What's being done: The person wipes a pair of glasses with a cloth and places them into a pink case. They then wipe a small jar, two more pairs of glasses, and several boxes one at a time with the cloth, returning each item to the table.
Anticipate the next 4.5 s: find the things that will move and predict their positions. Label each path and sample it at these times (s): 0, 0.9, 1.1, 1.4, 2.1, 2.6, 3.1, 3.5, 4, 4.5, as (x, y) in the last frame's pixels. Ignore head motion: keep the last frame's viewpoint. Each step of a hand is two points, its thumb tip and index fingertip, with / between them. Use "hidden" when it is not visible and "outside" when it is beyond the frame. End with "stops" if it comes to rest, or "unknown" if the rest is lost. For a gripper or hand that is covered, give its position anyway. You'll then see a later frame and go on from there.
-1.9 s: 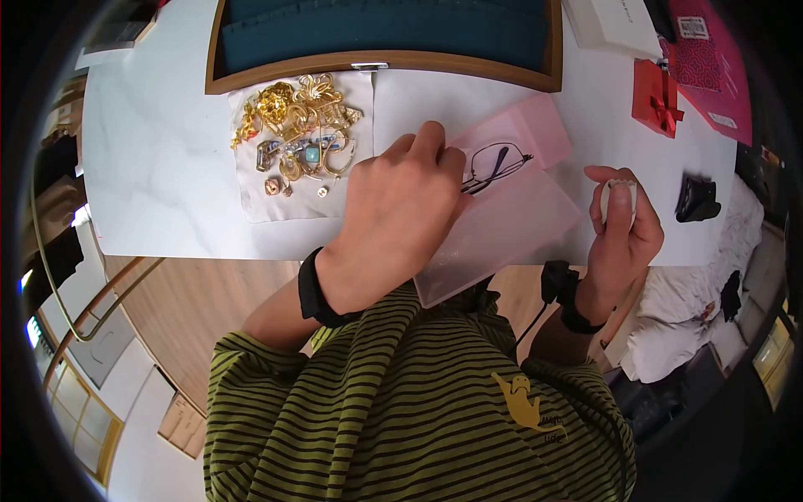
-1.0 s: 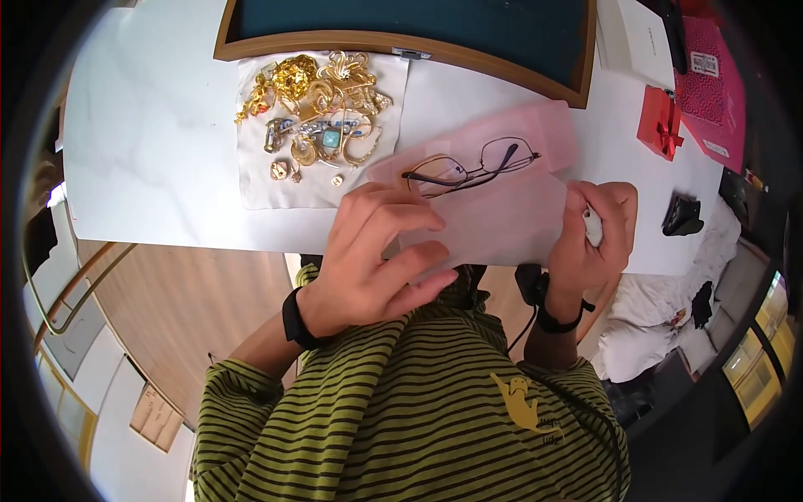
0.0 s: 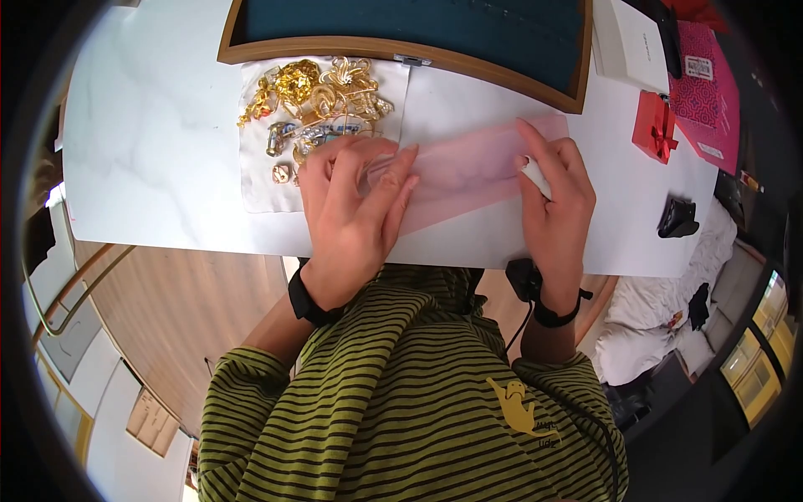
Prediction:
translucent pink glasses case: (462, 173) (484, 164) (500, 157) (496, 152) (489, 172) (588, 232) (624, 232) (667, 194) (681, 175) (687, 157)
small white cleaning cloth: (537, 177) (519, 162) (496, 191) hidden hidden hidden hidden hidden hidden (706, 179)
black leather glasses pouch: (678, 217) (678, 217) (678, 217) (678, 217) (678, 217) (678, 217) (678, 217) (678, 217) (678, 217) (647, 212)
left hand: (400, 180)/(411, 151) (409, 170)/(421, 145) (415, 182)/(430, 152) (405, 189)/(432, 154) (376, 204)/(395, 168) (284, 214)/(286, 213) (308, 221)/(310, 228) (289, 211)/(305, 216) (298, 206)/(314, 209) (295, 202)/(313, 205)
right hand: (526, 175)/(523, 128) (507, 171)/(516, 120) (489, 202)/(496, 145) (460, 228)/(466, 154) (469, 231)/(474, 160) (565, 262)/(599, 215) (611, 264)/(617, 223) (661, 224)/(664, 184) (677, 198)/(681, 162) (701, 184)/(719, 173)

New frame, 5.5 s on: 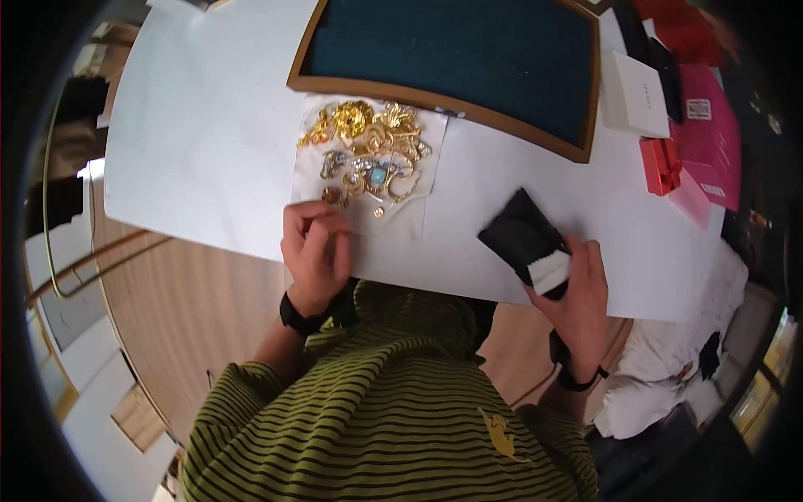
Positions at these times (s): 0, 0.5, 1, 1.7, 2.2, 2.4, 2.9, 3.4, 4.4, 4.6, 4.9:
small white cleaning cloth: (548, 271) (523, 242) (519, 248) (521, 245) (519, 257) (520, 257) (513, 279) (515, 239) (529, 253) (531, 293) (517, 293)
black leather glasses pouch: (524, 238) (511, 208) (513, 218) (506, 225) (505, 229) (505, 228) (510, 233) (505, 232) (510, 233) (514, 243) (506, 251)
left hand: (334, 227)/(341, 225) (478, 252)/(513, 201) (473, 241)/(492, 226) (471, 256)/(479, 242) (476, 249)/(477, 248) (478, 250)/(478, 247) (477, 245)/(478, 243) (477, 263)/(489, 236) (480, 258)/(479, 251) (469, 271)/(472, 260) (480, 284)/(478, 253)
right hand: (538, 287)/(568, 236) (510, 261)/(542, 217) (505, 265)/(540, 215) (501, 263)/(537, 221) (505, 263)/(538, 230) (509, 261)/(542, 225) (505, 259)/(531, 258) (502, 265)/(535, 215) (513, 265)/(552, 254) (513, 298)/(551, 300) (510, 300)/(539, 303)

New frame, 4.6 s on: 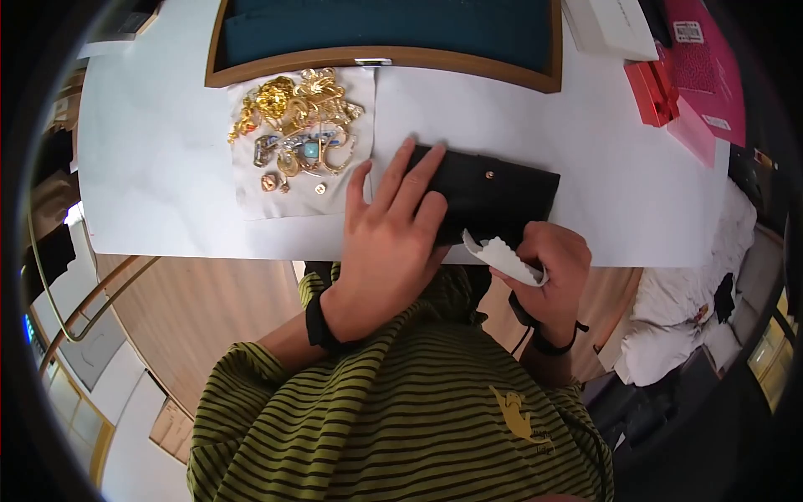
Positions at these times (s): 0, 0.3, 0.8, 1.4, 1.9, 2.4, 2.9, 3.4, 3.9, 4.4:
small white cleaning cloth: (504, 259) (492, 258) (492, 288) (518, 259) (540, 260) (485, 232) (501, 223) (545, 239) (509, 187) (526, 198)
black leather glasses pouch: (483, 198) (477, 209) (481, 215) (473, 218) (478, 217) (459, 223) (454, 207) (467, 209) stops
left hand: (430, 239)/(426, 227) (443, 253)/(432, 218) (419, 240)/(448, 175) (394, 222)/(418, 172) (429, 222)/(427, 165) (436, 244)/(454, 178) (435, 238)/(444, 168) (424, 228)/(442, 163) (421, 236)/(439, 173) (421, 231)/(440, 172)
right hand: (482, 268)/(531, 264) (486, 266)/(521, 267) (489, 291)/(520, 292) (511, 258)/(554, 276) (521, 256)/(564, 272) (491, 232)/(498, 214) (518, 224)/(517, 197) (546, 229)/(562, 241) (510, 180)/(526, 178) (529, 190)/(537, 184)

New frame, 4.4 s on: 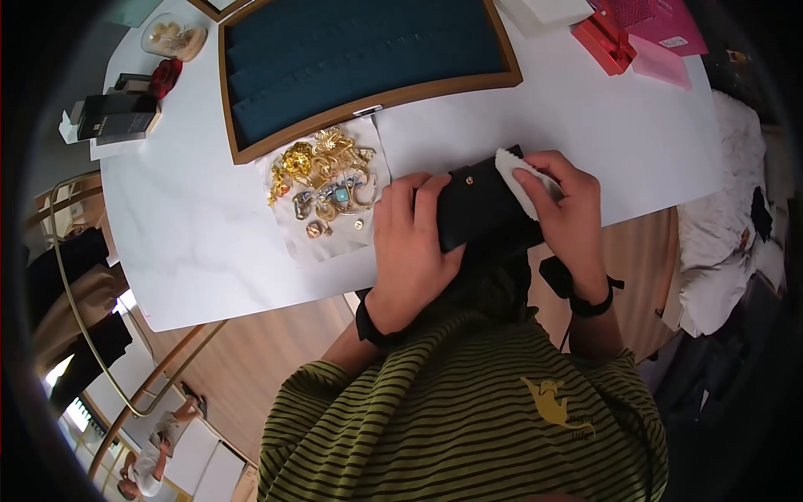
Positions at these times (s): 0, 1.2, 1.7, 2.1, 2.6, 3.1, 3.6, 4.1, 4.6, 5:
small white cleaning cloth: (522, 179) (511, 225) (536, 198) (511, 224) (529, 226) (542, 248) (550, 255) (588, 281) (709, 115) (523, 124)
black leather glasses pouch: (477, 207) (469, 179) (460, 178) (452, 174) stops
purple floral-frame glasses: hidden (498, 231) (519, 151) (488, 195) (478, 197) (489, 213) (485, 223) (462, 227) hidden hidden
left hand: (448, 235)/(445, 181) (479, 202)/(435, 148) (445, 198)/(413, 143) (448, 216)/(453, 189) (444, 201)/(446, 177) (460, 226)/(460, 207) (449, 236)/(450, 214) (404, 250)/(383, 225) unknown
right hand: (521, 172)/(527, 165) (516, 209)/(523, 201) (539, 174)/(547, 165) (500, 202)/(514, 190) (519, 180)/(528, 187) (517, 220)/(529, 218) (521, 224)/(525, 231) (561, 256)/(562, 255) unknown

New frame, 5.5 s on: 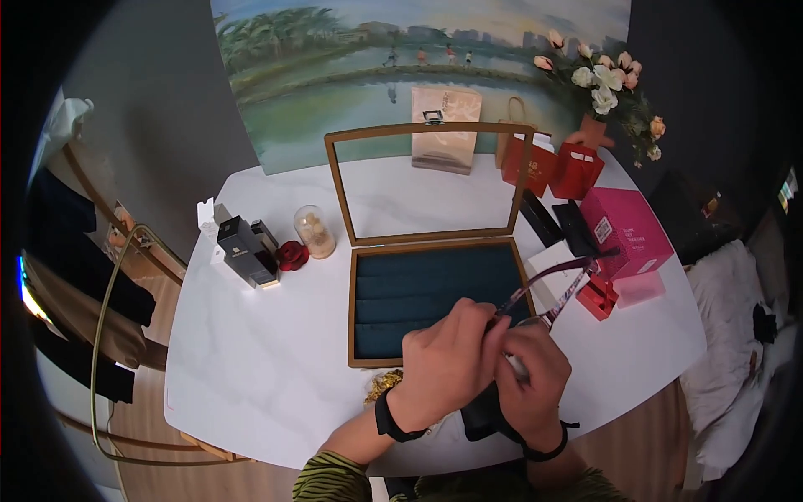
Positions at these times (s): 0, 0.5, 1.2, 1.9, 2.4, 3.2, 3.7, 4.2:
small white cleaning cloth: (518, 368) (516, 391) (505, 391) (499, 395) (481, 396) (479, 396) (509, 382) (504, 387)
purple floral-frame glasses: (533, 307) (540, 326) (526, 382) (503, 375) (493, 375) (488, 374) (527, 358) (535, 363)
left hand: (502, 322)/(491, 316) (505, 318)/(500, 313) (473, 383)/(468, 381) (458, 408)/(455, 403) (488, 423)/(483, 417) (495, 431)/(491, 421) (510, 413)/(508, 403) (496, 411)/(482, 388)
right hand: (495, 352)/(504, 341) (519, 369)/(519, 363) (532, 393)/(516, 367) (520, 400)/(512, 382) (489, 400)/(480, 386) (475, 401)/(473, 398) (513, 375)/(501, 379) (508, 377)/(504, 370)

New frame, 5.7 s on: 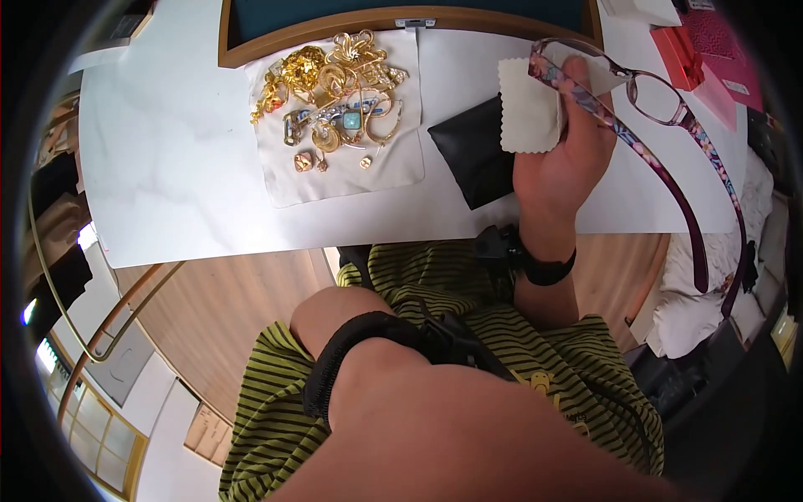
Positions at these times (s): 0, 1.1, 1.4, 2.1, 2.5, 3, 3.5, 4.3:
small white cleaning cloth: (540, 103) (538, 103) (538, 104) (572, 118) (574, 114) (640, 93) (651, 112) (628, 104)
purple floral-frame glasses: (620, 72) (624, 74) (621, 74) (627, 84) (614, 73) (593, 49) (599, 61) (586, 103)
right hand: (571, 79)/(564, 50) (582, 77)/(563, 60) (580, 75)/(563, 57) (587, 97)/(544, 107) (594, 93)/(539, 111) (697, 123)/(628, 69) (690, 150)/(661, 112) (645, 84)/(622, 84)

